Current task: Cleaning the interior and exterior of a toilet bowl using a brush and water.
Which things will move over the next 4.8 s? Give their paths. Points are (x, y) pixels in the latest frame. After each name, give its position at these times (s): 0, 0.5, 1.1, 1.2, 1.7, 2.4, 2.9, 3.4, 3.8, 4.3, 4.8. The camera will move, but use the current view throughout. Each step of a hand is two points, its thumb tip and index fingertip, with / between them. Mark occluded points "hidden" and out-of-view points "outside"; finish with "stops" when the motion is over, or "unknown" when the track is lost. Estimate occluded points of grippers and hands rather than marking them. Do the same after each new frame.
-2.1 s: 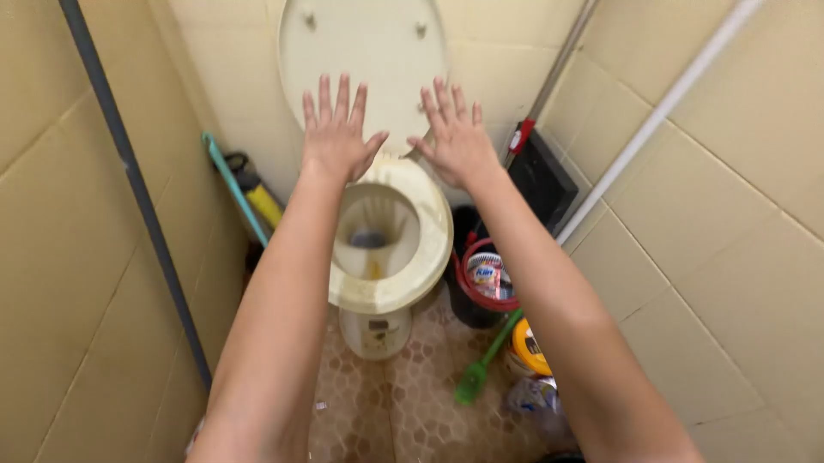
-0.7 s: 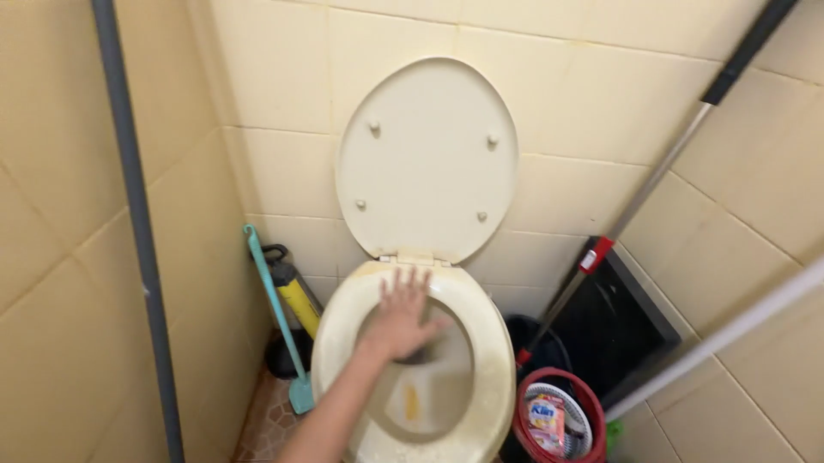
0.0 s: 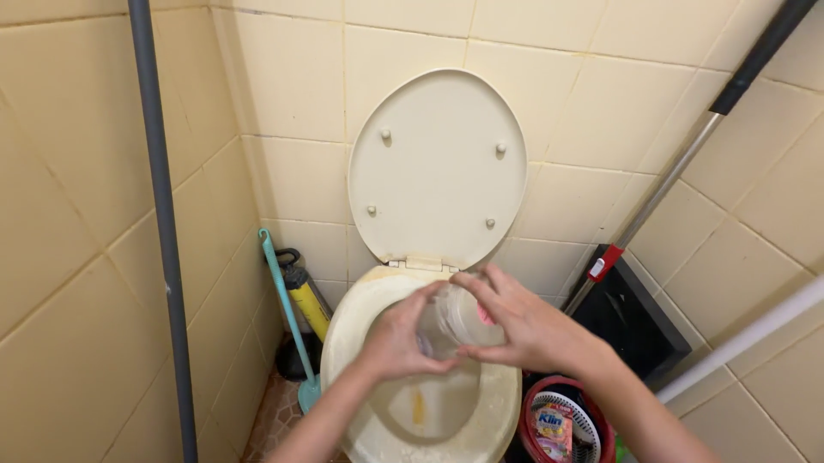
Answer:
clear plastic jar: (444, 324) (377, 299) (382, 293) (383, 294) (392, 292) (404, 292) (420, 290) (404, 267) (360, 295) (410, 350) (412, 327)
clear jar lid with pink sticker: (474, 315) (495, 357) (482, 395) (483, 393) (487, 386) (501, 386) (506, 387) (508, 386) (489, 378) (460, 318) (447, 313)
left hand: (455, 358)/(440, 278) (386, 333)/(407, 266) (380, 330)/(422, 272) (382, 332)/(424, 273) (388, 332)/(437, 275) (399, 331)/(451, 278) (411, 327)/(465, 280) (410, 300)/(440, 244) (372, 326)/(386, 256) (437, 366)/(434, 280) (440, 356)/(430, 278)
right hand: (463, 349)/(459, 269) (488, 347)/(502, 329) (466, 390)/(500, 361) (471, 386)/(500, 360) (492, 376)/(507, 358) (514, 381)/(521, 361) (535, 389)/(533, 368) (536, 389)/(532, 367) (502, 372)/(517, 354) (447, 328)/(441, 269) (435, 278)/(454, 266)

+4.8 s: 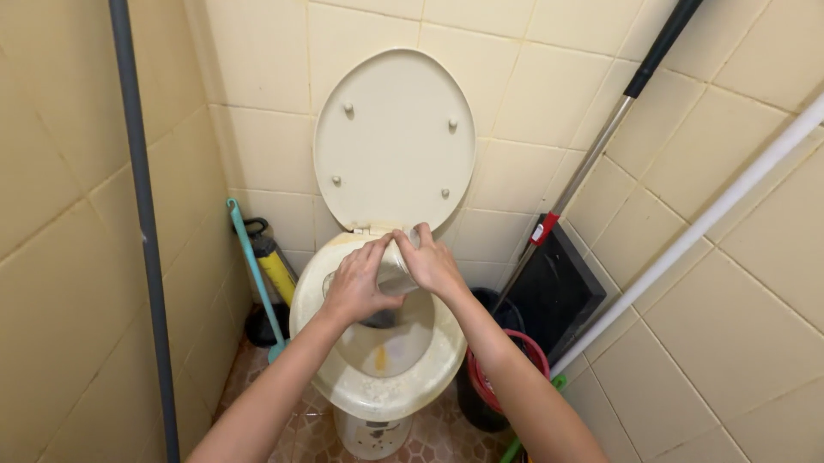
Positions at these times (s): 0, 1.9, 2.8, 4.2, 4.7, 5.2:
clear plastic jar: (376, 274) (613, 452) stops
clear jar lid with pink sticker: (406, 261) (633, 445) stops
green toilet brush: (514, 449) (514, 449) (550, 326) (422, 340) (395, 352) (386, 320)
left hand: (402, 303)/(392, 237) (403, 332)/(381, 298) (370, 320)/(363, 288) (357, 324)/(356, 306) (368, 338)/(356, 315) (299, 365)/(258, 316)
right hand: (396, 235)/(414, 227) (495, 457)/(484, 450) (524, 337)/(520, 320) (448, 351)/(451, 354) (428, 377)/(423, 363) (415, 386)/(417, 375)

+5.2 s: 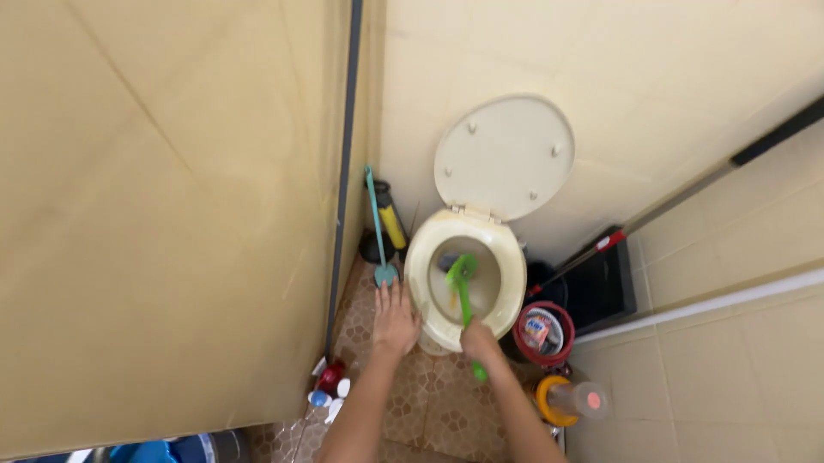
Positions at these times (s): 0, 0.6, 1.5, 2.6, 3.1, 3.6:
green toilet brush: (466, 309) (409, 356) (387, 384) (398, 382) (440, 377) (511, 347)
blue heart-shaped water dipper: (148, 454) (148, 454) (148, 454) (133, 462) (256, 425) (371, 389)
left hand: (419, 312)/(400, 282) (369, 362)/(338, 333) outside outside unknown
right hand: (468, 330)/(469, 323) (424, 376)/(420, 372) (391, 405)/(395, 396) (412, 407)/(412, 377) (452, 423)/(464, 390) (517, 384)/(518, 355)

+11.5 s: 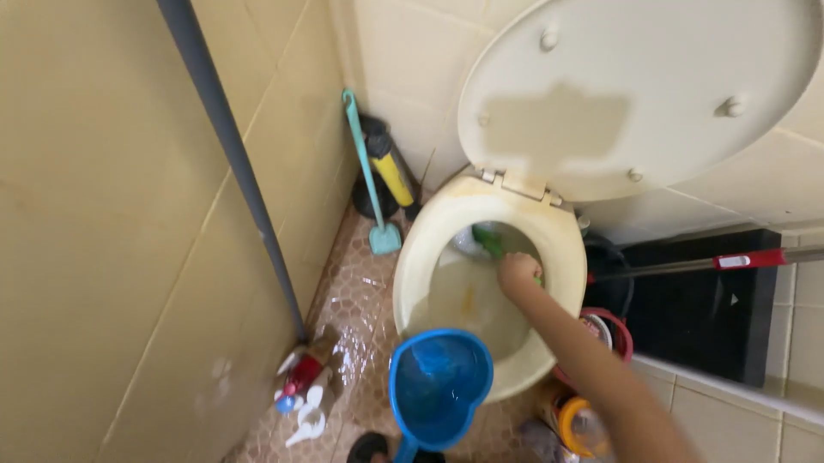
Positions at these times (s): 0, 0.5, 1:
right hand: (514, 279)/(513, 275) (517, 282)/(518, 278) (507, 300)/(508, 290)

